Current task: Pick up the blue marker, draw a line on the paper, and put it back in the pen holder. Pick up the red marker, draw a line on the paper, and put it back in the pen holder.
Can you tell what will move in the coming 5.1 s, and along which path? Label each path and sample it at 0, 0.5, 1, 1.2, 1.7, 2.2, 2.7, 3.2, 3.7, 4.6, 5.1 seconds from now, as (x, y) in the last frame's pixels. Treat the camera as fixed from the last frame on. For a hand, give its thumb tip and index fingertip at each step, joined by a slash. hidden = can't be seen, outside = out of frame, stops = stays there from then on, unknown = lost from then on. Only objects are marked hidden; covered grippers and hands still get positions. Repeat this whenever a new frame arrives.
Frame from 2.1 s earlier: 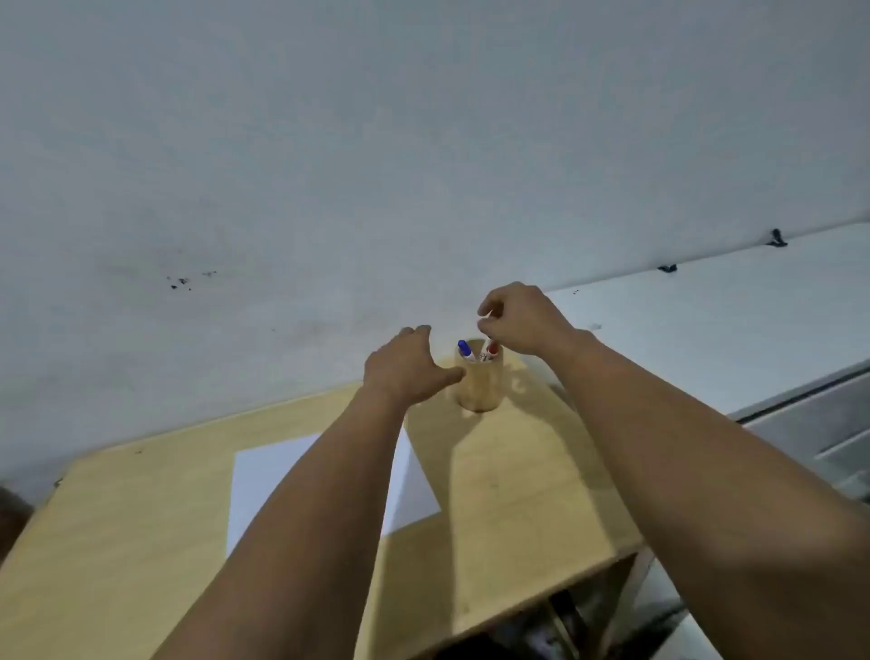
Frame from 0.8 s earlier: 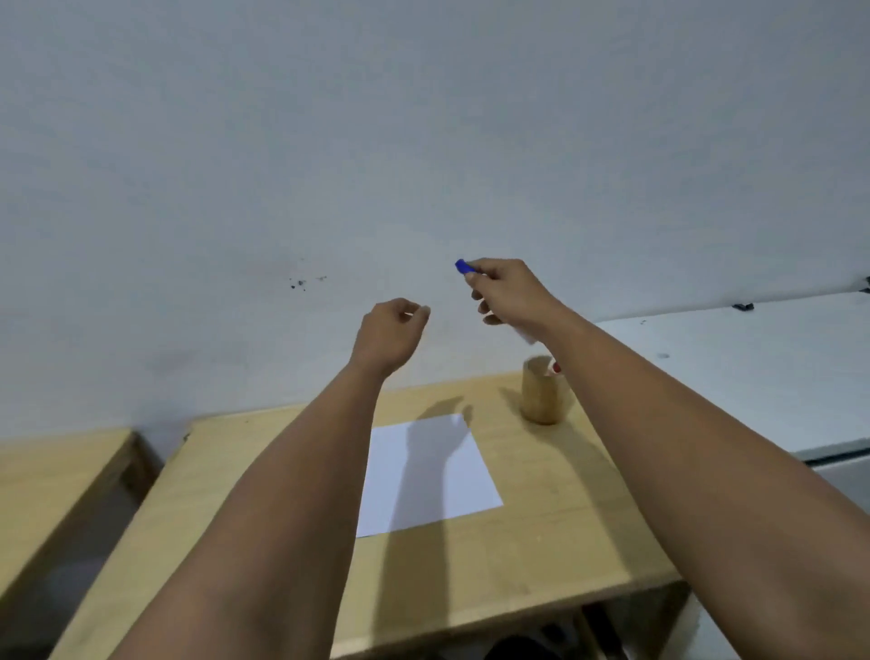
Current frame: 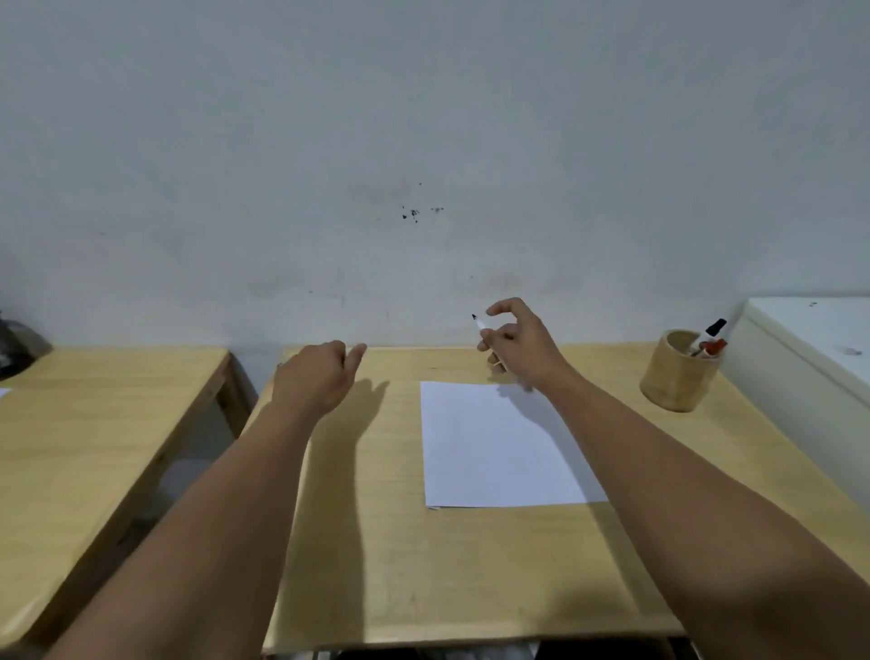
blue marker: (498, 348) (528, 317) (468, 376) (462, 379) (453, 381) (483, 343) (484, 349) (513, 347) (615, 357) (680, 341) (680, 341)
red marker: (705, 352) (705, 352) (705, 352) (705, 352) (705, 352) (705, 352) (705, 352) (705, 352) (705, 352) (724, 326) (735, 309)
blue marker cap: (457, 343) (373, 399) (373, 403) (373, 403) (373, 403) (373, 403) (372, 397) (477, 334) (593, 329) (686, 318) (686, 318)
red marker cap: (715, 347) (715, 347) (715, 347) (715, 347) (715, 347) (715, 347) (715, 347) (715, 347) (715, 347) (759, 296) (790, 260)
left hand: (358, 343)/(336, 374) (396, 381)/(369, 379) (450, 445)/(438, 406) (443, 452)/(427, 407) (440, 455)/(421, 408) (443, 455)/(424, 407) (377, 397)/(381, 395) (476, 326)/(479, 334) (608, 311)/(608, 320) (701, 387)/(683, 344) (701, 361)/(660, 297)
right hand: (488, 333)/(487, 326) (499, 305)/(494, 309) (443, 370)/(441, 385) (436, 374)/(435, 391) (428, 375)/(429, 390) (450, 327)/(461, 342) (491, 356)/(494, 350) (530, 359)/(532, 347) (611, 371)/(615, 353) (709, 349)/(712, 351) (767, 271)/(768, 292)

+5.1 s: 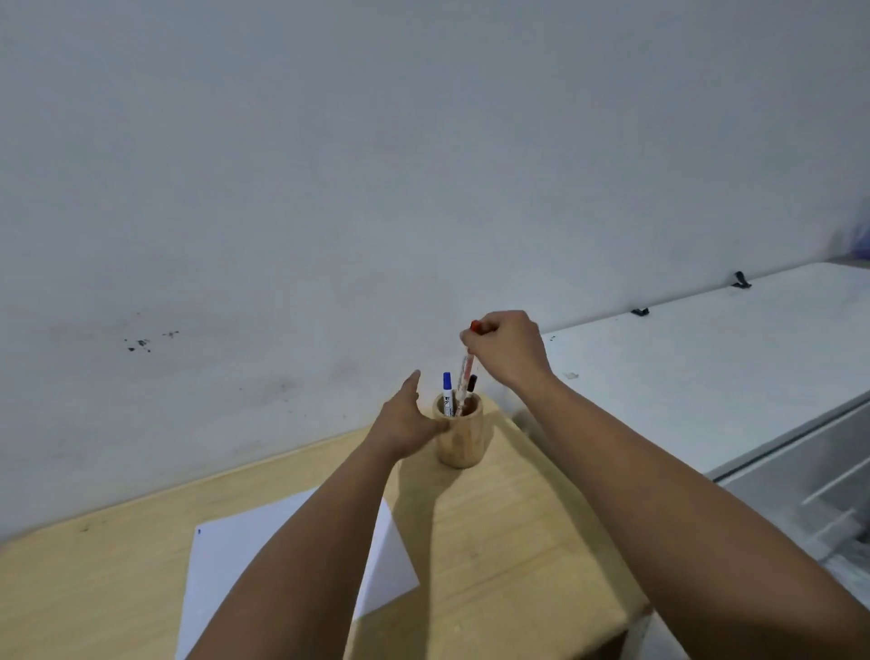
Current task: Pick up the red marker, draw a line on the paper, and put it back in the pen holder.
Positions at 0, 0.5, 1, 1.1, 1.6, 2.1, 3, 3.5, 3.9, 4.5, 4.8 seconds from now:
red marker: (465, 370) (324, 449) (243, 466) (260, 456) (285, 449) (246, 489) (245, 504) (259, 456) (251, 488) (343, 446) (438, 368)
red marker cap: (477, 327) (272, 427) hidden hidden hidden (104, 590) (104, 590) (138, 542) (165, 503) (347, 384) (427, 331)
left hand: (452, 423)/(416, 370) (248, 389)/(261, 436) (33, 481)/outside (66, 506)/(36, 554) (143, 567)/(107, 569) (207, 616)/(208, 565) (202, 618)/(185, 561) (137, 573)/(119, 550) (160, 497)/(170, 496) (307, 418)/(312, 429) (425, 348)/(415, 345)
right hand: (468, 338)/(476, 353) (291, 452)/(285, 449) (228, 486)/(224, 497) (251, 474)/(242, 465) (279, 451)/(263, 432) (195, 487)/(199, 514) (205, 524)/(215, 539) (252, 440)/(230, 455) (252, 502)/(251, 484) (344, 467)/(348, 457) (429, 379)/(438, 377)

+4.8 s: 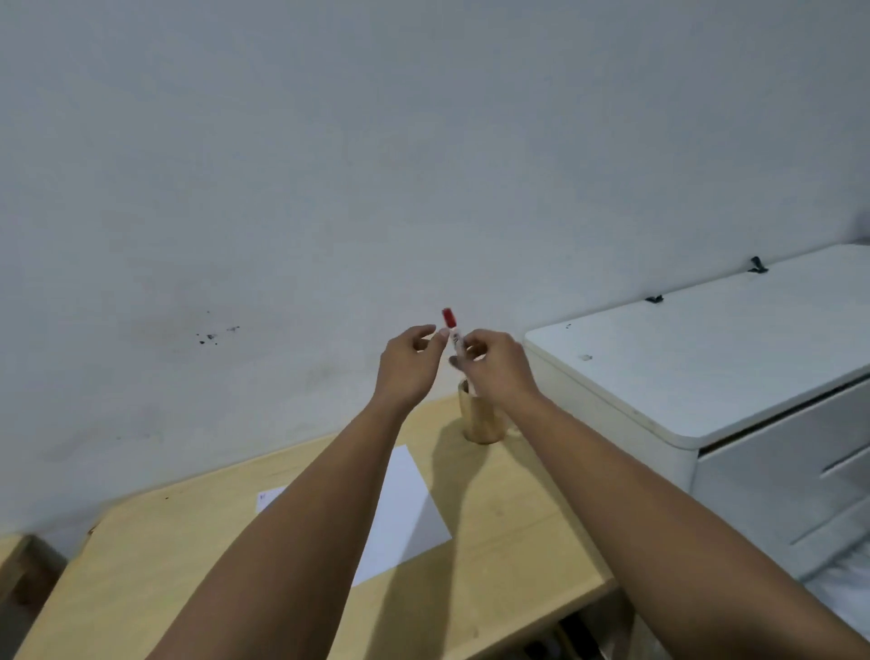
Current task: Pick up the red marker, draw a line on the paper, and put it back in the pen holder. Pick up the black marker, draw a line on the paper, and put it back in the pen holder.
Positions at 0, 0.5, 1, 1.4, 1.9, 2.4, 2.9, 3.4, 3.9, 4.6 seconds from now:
red marker: (459, 350) (476, 361) (465, 388) stops
black marker: (486, 382) (486, 383) (487, 384) (497, 305) (351, 400) (314, 417) (322, 404) (295, 477) (292, 477) (293, 452)
red marker cap: (449, 317) (475, 334) (459, 375) stops
black marker cap: (492, 366) (492, 367) (493, 367) (500, 268) (309, 385) (253, 430) (194, 477) (131, 527) stops
left hand: (448, 329)/(438, 329) (489, 419)/(452, 383) (491, 417)/(471, 389) (468, 401)/(446, 371) (299, 344)/(319, 395) (108, 452)/(117, 500) (201, 513)/(181, 521) (273, 561)/(262, 522) (266, 565)/(245, 523) (254, 545)/(246, 532)
right hand: (452, 359)/(460, 357) (469, 371)/(475, 364) (485, 379)/(492, 384) (495, 280)/(492, 275) (323, 380)/(319, 397) (303, 417)/(302, 425) (299, 403)/(297, 406) (271, 474)/(275, 490) (269, 484)/(275, 496) (263, 450)/(272, 462)

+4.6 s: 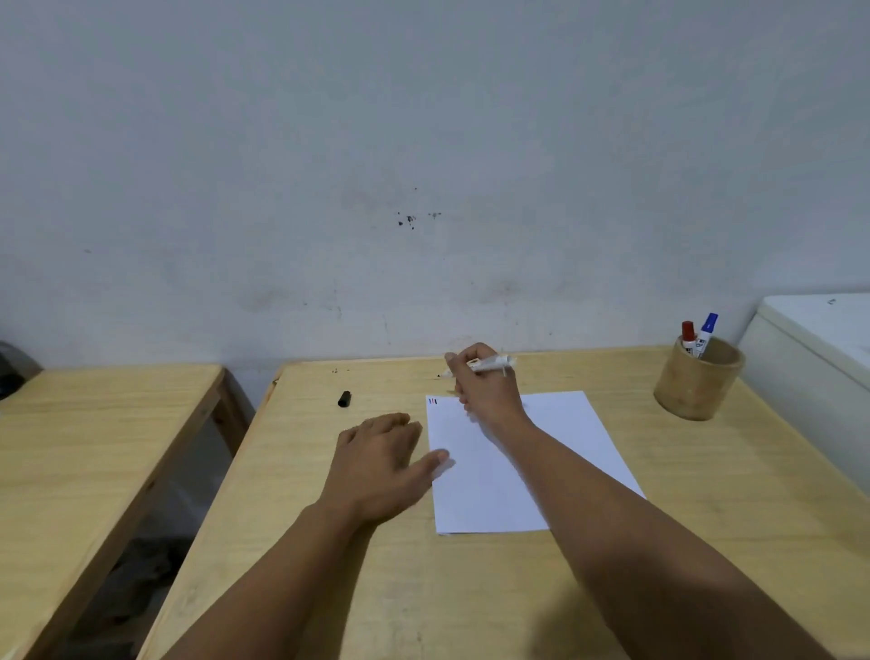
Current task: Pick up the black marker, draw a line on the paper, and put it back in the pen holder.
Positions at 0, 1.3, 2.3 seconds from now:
black marker: (478, 366) (543, 356) (706, 344)
black marker cap: (344, 399) (512, 346) (737, 331)
left hand: (442, 451)/(421, 431) (484, 331)/(490, 329) (676, 315)/(676, 322)
right hand: (448, 355)/(457, 370) (569, 374)/(561, 361) (709, 369)/(695, 350)

